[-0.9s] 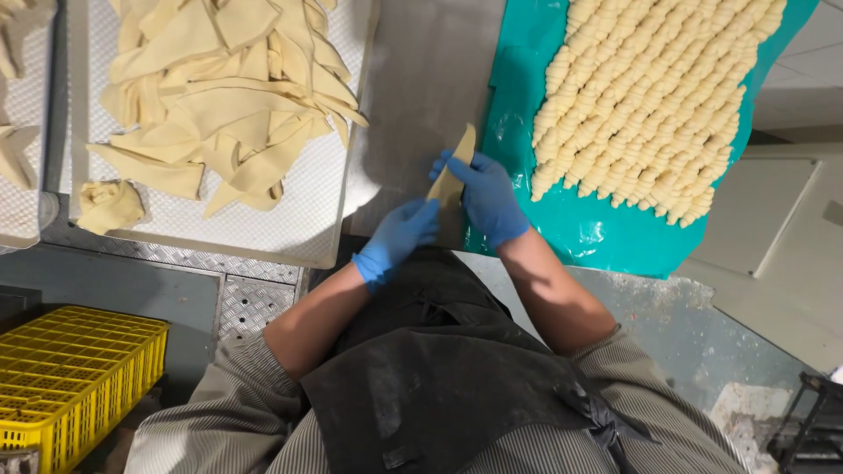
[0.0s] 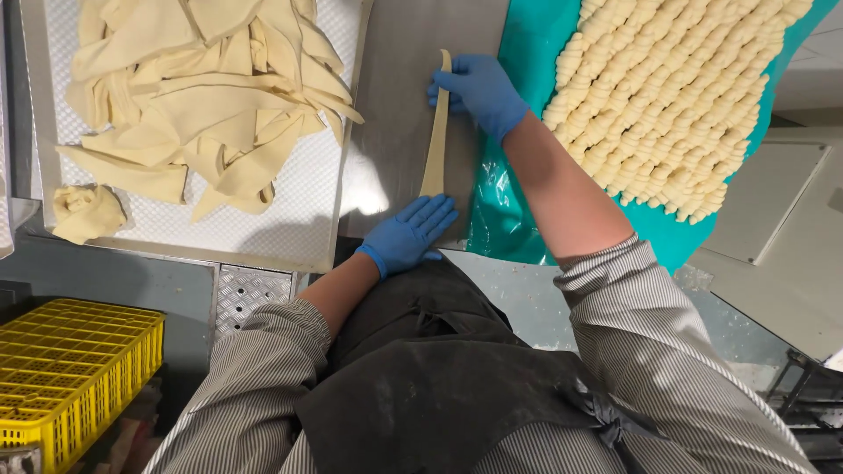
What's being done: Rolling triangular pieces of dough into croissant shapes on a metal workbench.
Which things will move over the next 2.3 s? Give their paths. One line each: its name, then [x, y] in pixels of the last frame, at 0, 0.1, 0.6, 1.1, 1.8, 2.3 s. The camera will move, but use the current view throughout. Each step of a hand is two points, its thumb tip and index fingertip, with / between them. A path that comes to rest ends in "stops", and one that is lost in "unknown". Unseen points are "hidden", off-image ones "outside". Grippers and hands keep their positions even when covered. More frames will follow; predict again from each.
triangular piece of dough: [437, 138] [436, 139] [438, 160] [432, 153] [445, 144] [442, 134]
left hand: [442, 258]/[454, 211] [442, 259]/[456, 210] [416, 219]/[421, 211] [417, 234]/[425, 209] [425, 212]/[434, 176] [408, 214]/[391, 175]
right hand: [437, 75]/[434, 78] [439, 70]/[439, 66] [450, 228]/[442, 211] [447, 237]/[437, 212] [436, 229]/[447, 190] [438, 170]/[434, 144]

